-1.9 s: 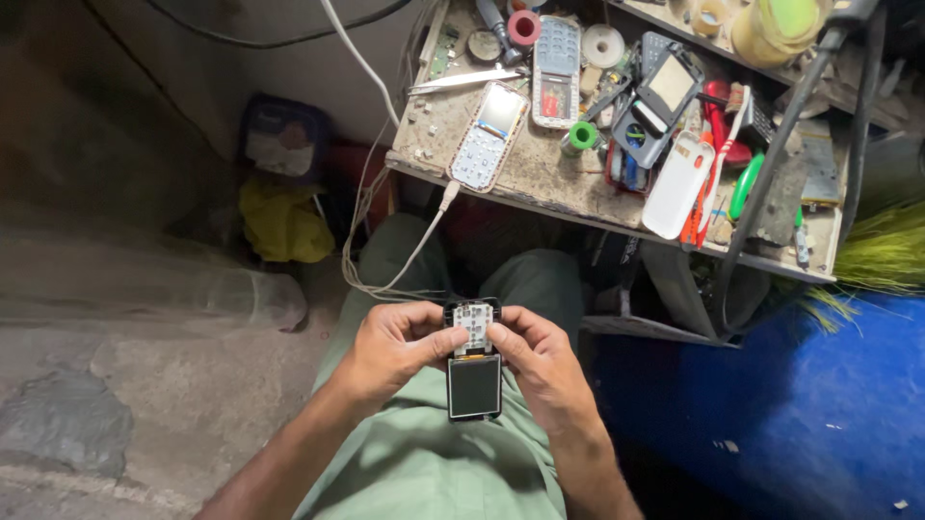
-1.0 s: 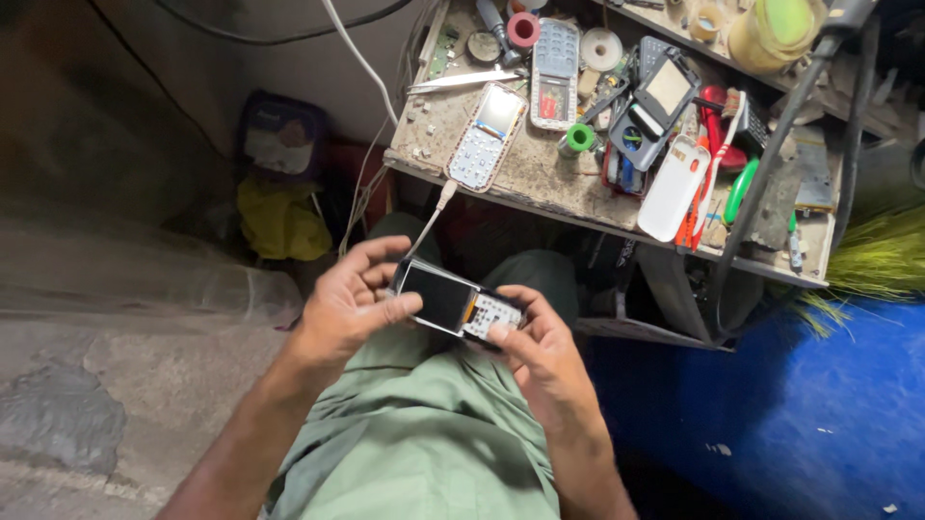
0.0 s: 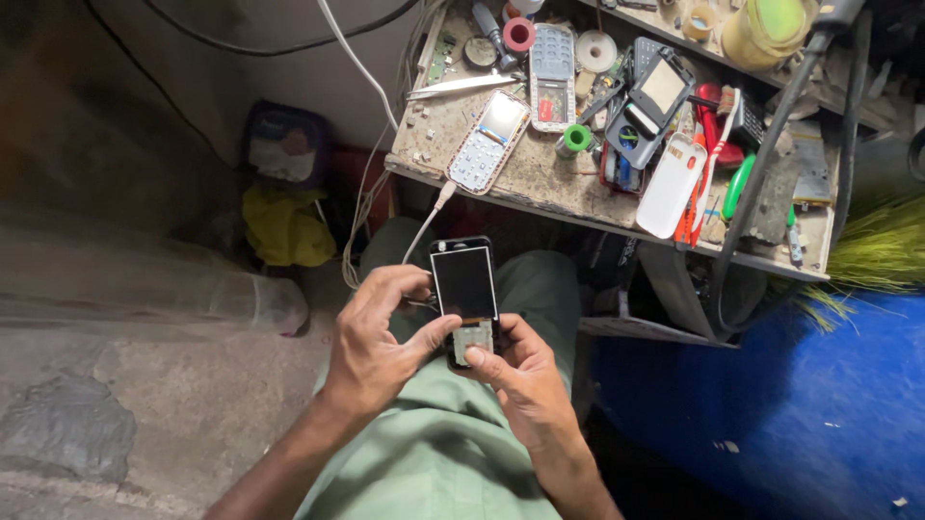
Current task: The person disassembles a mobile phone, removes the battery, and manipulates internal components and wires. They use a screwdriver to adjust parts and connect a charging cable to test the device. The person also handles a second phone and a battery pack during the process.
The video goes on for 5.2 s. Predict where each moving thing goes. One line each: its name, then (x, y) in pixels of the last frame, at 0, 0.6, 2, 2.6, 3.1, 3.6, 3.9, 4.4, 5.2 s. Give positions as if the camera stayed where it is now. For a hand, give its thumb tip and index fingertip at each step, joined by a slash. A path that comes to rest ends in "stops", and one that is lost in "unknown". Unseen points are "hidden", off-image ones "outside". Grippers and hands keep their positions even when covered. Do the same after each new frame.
opened black keypad phone with attached screen and circuit board: (467, 302) (468, 306) (467, 320) (453, 343) (455, 340) (474, 311) (477, 298) (467, 306) (469, 356)
left hand: (453, 321)/(427, 280) (453, 315)/(427, 263) (427, 337)/(407, 317) (441, 356)/(452, 344) (437, 346)/(447, 352) (448, 409)/(431, 305) (460, 355)/(435, 265) (439, 353)/(434, 272) (437, 388)/(462, 311)
right hand: (475, 352)/(477, 329) (474, 353)/(473, 334) (477, 364)/(478, 344) (487, 362)/(466, 342) (490, 348)/(470, 347) (497, 332)/(482, 314) (496, 327)/(479, 300) (476, 381)/(499, 339) (462, 396)/(475, 322)

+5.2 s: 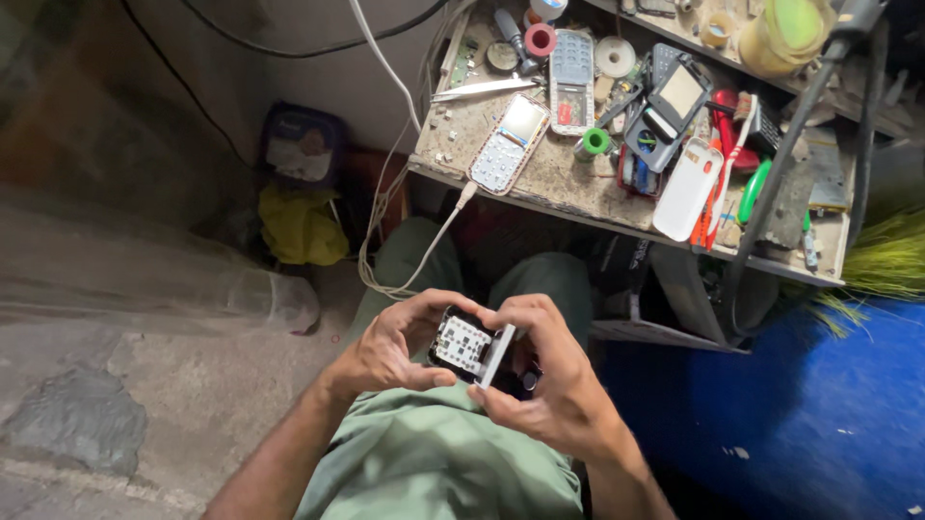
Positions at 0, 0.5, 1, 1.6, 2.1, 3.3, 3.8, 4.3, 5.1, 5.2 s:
opened black keypad phone with attached screen and circuit board: (484, 354) (492, 365) (483, 375) (479, 372) (469, 385) (474, 353) stops
left hand: (452, 384)/(476, 309) (451, 387)/(478, 313) (451, 406)/(483, 328) (458, 389)/(480, 319) (450, 348)/(465, 323) (460, 361)/(459, 345) (459, 367)/(460, 343) (449, 358)/(449, 313) stops
right hand: (477, 393)/(491, 320) (498, 417)/(523, 346) (470, 395)/(483, 347) (468, 386)/(483, 342) (476, 356)/(470, 345) (466, 370)/(485, 327) (465, 369)/(487, 330) (469, 367)/(483, 329) (466, 366)/(478, 327) (464, 365)/(475, 327)

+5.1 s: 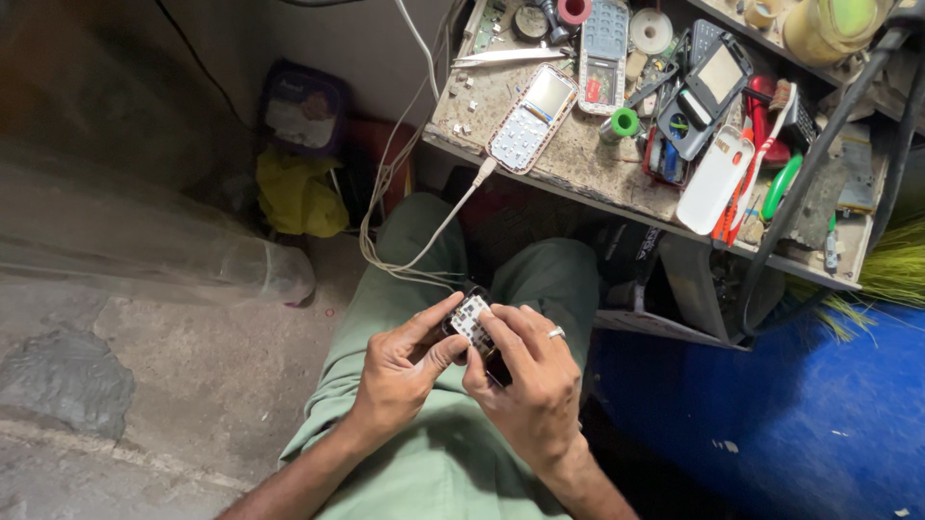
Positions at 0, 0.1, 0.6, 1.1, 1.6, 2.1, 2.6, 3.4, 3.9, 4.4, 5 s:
opened black keypad phone with attached screen and circuit board: (481, 334) (481, 335) (477, 337) (478, 343) (477, 338) (472, 337) (475, 344) (468, 330) (483, 371) stops
left hand: (463, 346)/(460, 298) (462, 345)/(459, 298) (462, 345)/(460, 298) (468, 354)/(465, 304) (467, 349)/(462, 301) (464, 346)/(457, 305) (464, 355)/(458, 311) (454, 336)/(453, 306) (456, 351)/(461, 323) (460, 347)/(464, 323) (462, 342)/(468, 325)
right hand: (474, 352)/(489, 312) (471, 351)/(487, 312) (473, 349)/(479, 312) (482, 351)/(479, 322) (483, 351)/(482, 318) (479, 356)/(476, 318) (475, 357)/(474, 323) (467, 358)/(464, 318) (484, 343)/(476, 332) (487, 342)/(474, 330) (479, 333)/(465, 318)

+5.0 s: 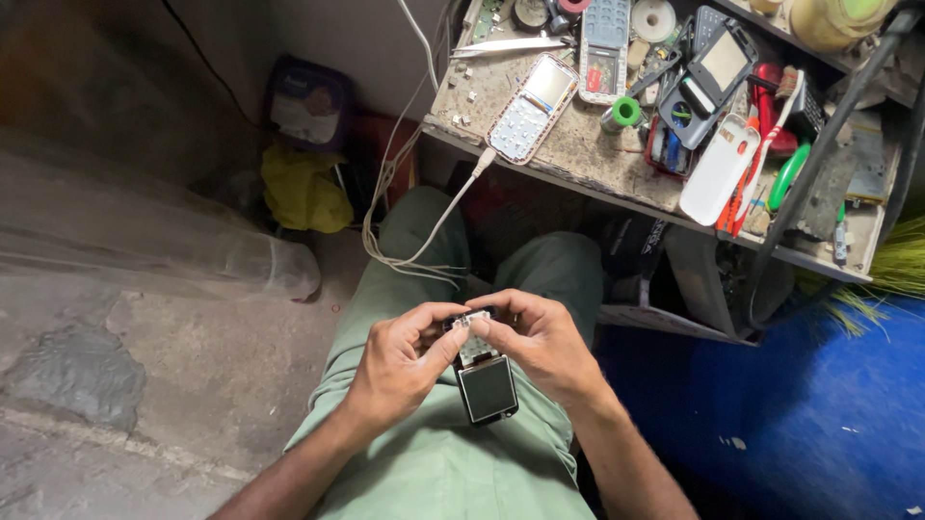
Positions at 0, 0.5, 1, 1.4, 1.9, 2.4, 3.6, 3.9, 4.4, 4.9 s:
opened black keypad phone with attached screen and circuit board: (481, 365) (475, 356) (482, 347) (485, 319) (458, 299) (461, 295) (458, 344) (458, 339) (469, 335) (470, 338)
left hand: (463, 332)/(470, 315) (457, 322)/(465, 304) (476, 318)/(479, 307) (449, 335)/(450, 278) (436, 317)/(409, 242) (465, 374)/(451, 342) (458, 357)/(464, 343) (458, 346)/(456, 329) (451, 351)/(450, 348) (456, 349)/(456, 346)
right hand: (480, 324)/(467, 309) (488, 321)/(474, 299) (496, 309)/(480, 292) (522, 291)/(521, 272) (496, 326)/(490, 306) (494, 333)/(491, 305) (482, 350)/(474, 343) (480, 345)/(470, 336) (484, 337)/(473, 327) (473, 349)/(461, 337)

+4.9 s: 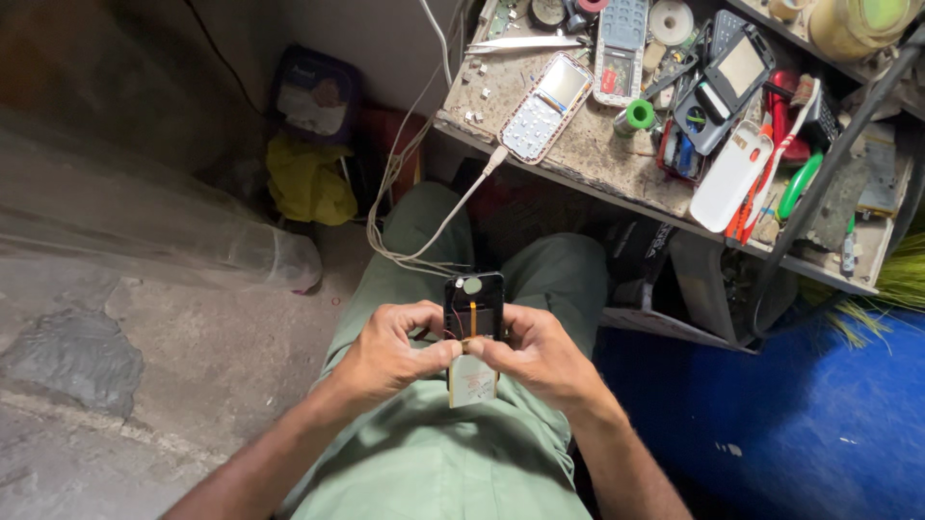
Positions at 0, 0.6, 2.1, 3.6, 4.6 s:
opened black keypad phone with attached screen and circuit board: (473, 337) (476, 341) (489, 345) (499, 312) (490, 300)
left hand: (459, 347)/(459, 344) (462, 354)/(466, 336) (470, 349)/(461, 359) (474, 350)/(477, 321) (466, 333)/(470, 321)
right hand: (475, 348)/(464, 335) (476, 346)/(465, 334) (489, 352)/(474, 332) (492, 339)/(480, 325) (496, 354)/(486, 339)

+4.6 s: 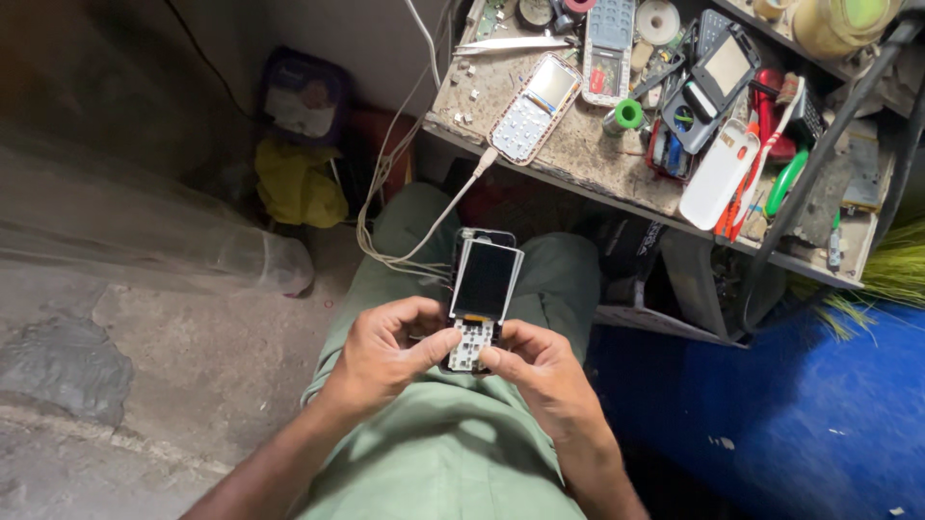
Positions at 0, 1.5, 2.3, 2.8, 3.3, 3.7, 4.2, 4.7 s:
opened black keypad phone with attached screen and circuit board: (481, 302) (474, 311) (464, 326) (468, 332) (468, 347) stops
left hand: (458, 336)/(461, 323) (457, 361)/(442, 324) (448, 257)/(452, 243) (449, 259)/(460, 251) (463, 285)/(471, 264) (467, 307)/(473, 281) stops
right hand: (488, 356)/(477, 340) (492, 355)/(480, 338) (485, 366)/(472, 348) (488, 378)/(470, 350) (490, 313)/(488, 284) (485, 300)/(493, 281) (483, 295)/(489, 286) (478, 294)/(485, 286)

